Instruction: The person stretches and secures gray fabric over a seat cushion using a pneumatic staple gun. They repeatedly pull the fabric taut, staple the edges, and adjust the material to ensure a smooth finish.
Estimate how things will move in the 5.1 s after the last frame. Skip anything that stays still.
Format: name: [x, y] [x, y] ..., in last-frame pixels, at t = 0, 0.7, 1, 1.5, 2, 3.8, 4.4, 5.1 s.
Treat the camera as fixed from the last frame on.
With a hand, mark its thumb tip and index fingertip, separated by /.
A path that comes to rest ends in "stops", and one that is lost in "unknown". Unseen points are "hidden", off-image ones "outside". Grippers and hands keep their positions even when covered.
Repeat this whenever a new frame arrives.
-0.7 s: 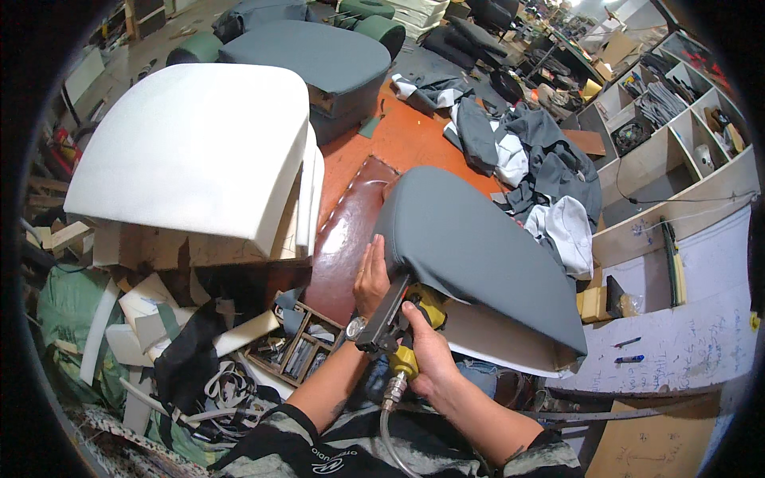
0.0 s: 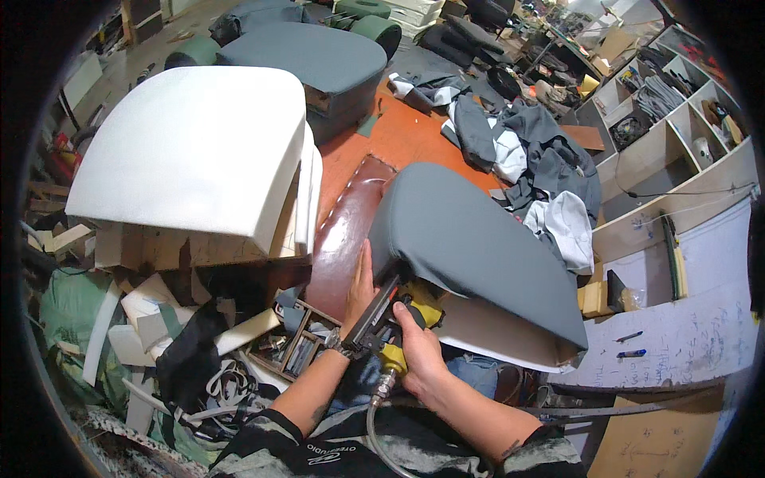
yellow pneumatic staple gun: [398, 323] [389, 328] [409, 349] [479, 371] [499, 361] [499, 361] [499, 361] [484, 371]
gray fabric-covered seat cushion: [476, 261] [477, 260] [476, 262] [484, 260] [502, 263] [490, 268] [500, 276] [480, 264]
left hand: [389, 285]/[364, 239] [378, 294]/[363, 244] [338, 282]/[343, 263] [354, 269]/[347, 245] [400, 264]/[409, 259] [423, 248]/[421, 228] [393, 275]/[424, 251] [418, 266]/[439, 248]
right hand: [399, 306]/[388, 316] [386, 316]/[384, 325] [405, 338]/[398, 349] [480, 381]/[497, 367] [426, 279]/[431, 260] [400, 297]/[403, 302] [403, 298]/[408, 304] [484, 380]/[492, 365]

